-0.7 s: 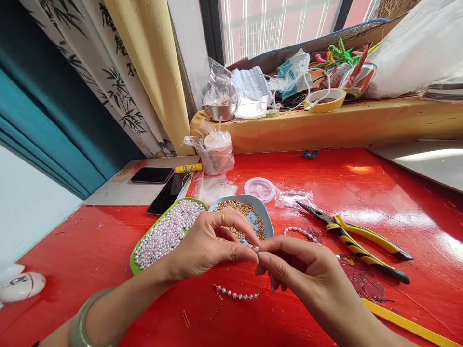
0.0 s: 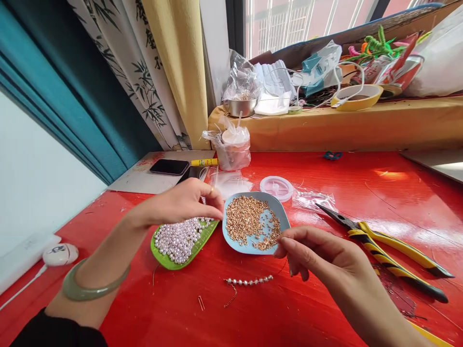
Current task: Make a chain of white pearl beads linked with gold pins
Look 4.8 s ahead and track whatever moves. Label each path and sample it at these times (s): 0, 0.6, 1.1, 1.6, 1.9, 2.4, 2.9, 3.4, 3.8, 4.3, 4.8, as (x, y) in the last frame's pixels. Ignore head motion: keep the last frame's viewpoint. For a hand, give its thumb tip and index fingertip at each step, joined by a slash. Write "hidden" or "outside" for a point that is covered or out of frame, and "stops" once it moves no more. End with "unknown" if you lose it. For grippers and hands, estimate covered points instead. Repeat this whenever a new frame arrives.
pearl and gold bead strand on thin wire: (249, 282) (251, 270) (252, 270) (254, 271) (255, 274) (260, 277) (259, 278) (232, 278) (233, 281) (240, 280) (250, 279)
small gold bead: hidden hidden hidden (256, 221) (265, 231) (271, 241) (274, 249) hidden hidden hidden hidden
left hand: (226, 219)/(226, 221) (239, 230)/(242, 230) (242, 220)/(244, 226) (257, 221)/(258, 221) (266, 231)/(261, 228) (275, 245)/(268, 236) (268, 242)/(276, 250) (242, 243)/(250, 244) (183, 327)/(193, 324) (219, 313)/(208, 285) (191, 232)/(196, 233)
right hand: (279, 241)/(277, 253) (288, 229)/(285, 237) (285, 229)/(284, 243) (282, 240)/(284, 258) (280, 249)/(284, 271) (283, 256)/(286, 278) (280, 255)/(281, 273) (275, 245)/(270, 244) (278, 243)/(272, 239) (278, 238)/(272, 235) (287, 235)/(283, 235)

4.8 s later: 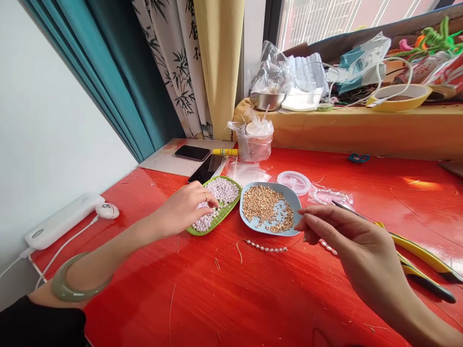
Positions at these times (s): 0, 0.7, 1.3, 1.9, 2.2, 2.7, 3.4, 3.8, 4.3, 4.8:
pearl and gold bead strand on thin wire: (265, 249) (266, 242) (276, 242) (290, 256) (292, 259) (291, 263) (281, 248) (276, 246) (280, 244) (280, 243)
white pearl bead: hidden hidden (264, 193) (293, 217) (294, 225) (299, 233) hidden hidden hidden hidden
left hand: (214, 208)/(217, 211) (220, 205)/(223, 209) (266, 196)/(264, 195) (298, 220)/(294, 212) (299, 228)/(293, 221) (297, 235)/(305, 232) (292, 221)/(302, 222) (294, 218)/(301, 222) (252, 211)/(255, 222) (251, 211)/(255, 223)
right hand: (303, 217)/(299, 218) (306, 206)/(302, 215) (309, 204)/(305, 216) (312, 238)/(307, 256) (314, 243)/(310, 260) (299, 237)/(293, 251) (297, 229)/(287, 232) (294, 227)/(285, 229) (303, 218)/(295, 226) (300, 221)/(293, 230)

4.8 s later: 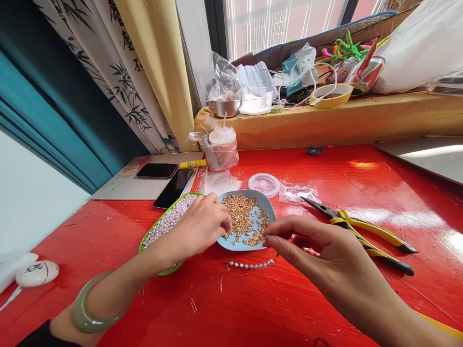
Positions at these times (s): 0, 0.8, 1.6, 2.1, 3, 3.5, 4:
small gold bead: hidden hidden (235, 219) (241, 211) (252, 231) stops
left hand: (223, 226)/(230, 238) (227, 231)/(230, 240) (237, 222)/(236, 224) (245, 215)/(239, 210) (258, 233)/(248, 222) stops
right hand: (267, 233)/(262, 245) (267, 234)/(260, 246) (265, 237)/(260, 247) (263, 240)/(260, 252) (268, 246)/(267, 264) stops

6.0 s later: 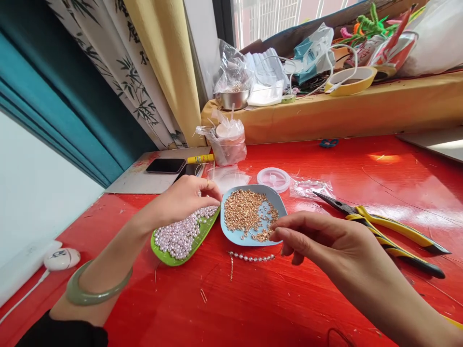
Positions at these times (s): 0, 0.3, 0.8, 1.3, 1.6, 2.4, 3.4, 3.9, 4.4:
pearl and gold bead strand on thin wire: (251, 258) (246, 259) (246, 259) (252, 256) (265, 264) (265, 267) (260, 265) stops
white pearl bead: hidden hidden hidden (249, 208) (263, 228) (266, 234) (267, 236) (267, 235) (272, 235)
left hand: (221, 201)/(223, 205) (202, 209)/(206, 212) (203, 214)/(208, 219) (249, 213)/(247, 209) (270, 231)/(266, 227) (273, 240)/(264, 231) (272, 244)/(266, 236) (272, 242)/(266, 234) (273, 235)/(278, 236)
right hand: (274, 229)/(269, 237) (272, 230)/(270, 236) (271, 228)/(271, 238) (276, 231)/(276, 245) (279, 242)/(276, 261) (277, 247)/(274, 267) (272, 241)/(262, 247) (274, 243)/(265, 253) (272, 240)/(262, 248)

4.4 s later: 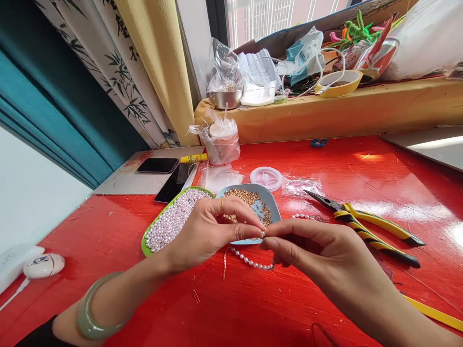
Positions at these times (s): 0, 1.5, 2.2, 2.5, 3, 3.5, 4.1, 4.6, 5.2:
left hand: (265, 233)/(269, 234) (242, 221)/(241, 223) (241, 217)/(239, 222) (242, 213)/(240, 216) (241, 207)/(244, 208) (246, 221)/(245, 225) (242, 215)/(245, 220) (246, 226)/(243, 231) (251, 225)/(248, 231)
right hand: (264, 238)/(254, 246) (269, 227)/(263, 239) (267, 229)/(263, 240) (268, 228)/(264, 240) (269, 228)/(267, 238) (265, 230)/(262, 240) (268, 227)/(266, 239) (268, 230)/(265, 241) (269, 231)/(266, 243)

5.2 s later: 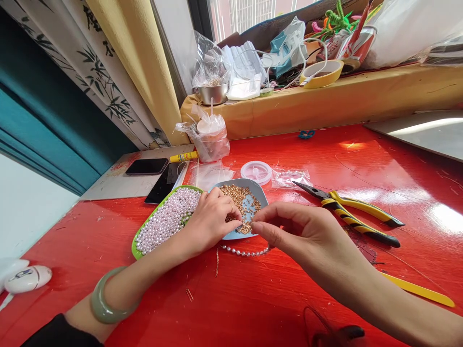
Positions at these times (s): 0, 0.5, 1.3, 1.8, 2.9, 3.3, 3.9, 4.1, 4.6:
left hand: (242, 219)/(239, 225) (251, 213)/(245, 216) (250, 217)/(248, 217) (249, 215)/(243, 212) (251, 215)/(241, 200) (232, 207)/(237, 210) (231, 218)/(233, 226) (228, 216)/(230, 225) (234, 218)/(235, 225)
right hand: (255, 223)/(252, 235) (258, 227)/(258, 244) (261, 228)/(260, 243) (259, 228)/(258, 243) (254, 221)/(251, 231) (264, 210)/(258, 209) (267, 206)/(266, 214) (266, 206)/(263, 213) (264, 209)/(261, 215)

